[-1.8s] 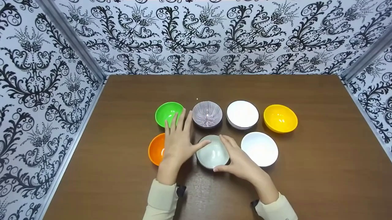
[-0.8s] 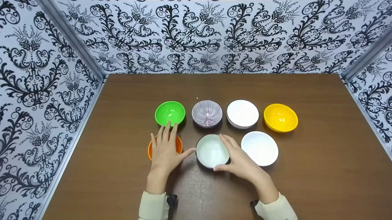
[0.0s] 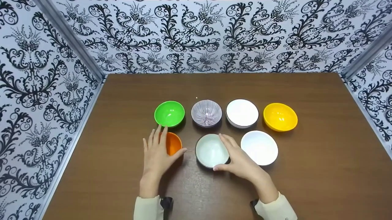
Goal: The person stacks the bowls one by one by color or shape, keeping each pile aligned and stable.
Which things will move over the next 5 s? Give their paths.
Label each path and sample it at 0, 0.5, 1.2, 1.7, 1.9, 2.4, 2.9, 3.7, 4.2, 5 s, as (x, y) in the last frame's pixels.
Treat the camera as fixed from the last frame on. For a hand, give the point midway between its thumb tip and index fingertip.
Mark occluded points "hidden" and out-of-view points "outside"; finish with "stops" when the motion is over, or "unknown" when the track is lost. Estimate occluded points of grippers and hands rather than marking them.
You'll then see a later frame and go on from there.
orange plastic bowl: (170, 147) (170, 147) (170, 147) (170, 147) (170, 147) (166, 148) (167, 148) (170, 145) (176, 143) (185, 140)
left hand: (177, 139) (166, 137) (151, 138) (146, 140) (147, 141) (153, 145) (153, 149) (155, 147) (163, 143) (173, 138)

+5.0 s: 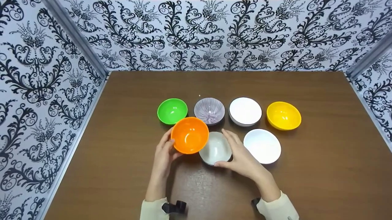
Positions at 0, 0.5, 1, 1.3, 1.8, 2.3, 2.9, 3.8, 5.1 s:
orange plastic bowl: (190, 135) (199, 136) (206, 138) (209, 139) (213, 141) (214, 145) stops
left hand: (176, 135) (185, 134) (193, 136) (196, 137) (205, 145) (207, 149) (209, 151) stops
right hand: (219, 148) (218, 142) (219, 143) (221, 144) (224, 145) (225, 149) (226, 152) stops

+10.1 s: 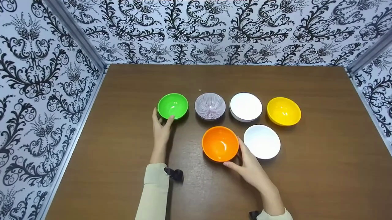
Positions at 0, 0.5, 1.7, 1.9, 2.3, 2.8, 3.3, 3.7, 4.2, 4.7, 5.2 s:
green plastic bowl: (173, 106) (173, 106) (173, 105) (174, 103) (177, 99) (180, 100) (186, 104) (193, 109) (201, 117) (211, 126) (218, 135)
left hand: (165, 113) (163, 114) (163, 113) (163, 110) (165, 107) (167, 108) (174, 110) (180, 114) (187, 120) (197, 126) (204, 133)
right hand: (231, 150) (231, 149) (231, 150) (232, 149) (232, 149) (234, 150) (238, 147) (238, 147) (238, 146) (237, 142) (234, 142)

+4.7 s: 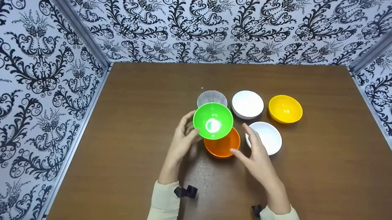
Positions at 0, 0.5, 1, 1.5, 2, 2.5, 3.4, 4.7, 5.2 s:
green plastic bowl: (213, 121) (220, 129) (223, 131) (224, 133) (223, 135) (223, 137) stops
left hand: (199, 122) (206, 129) (208, 130) (210, 136) (211, 140) (211, 141) stops

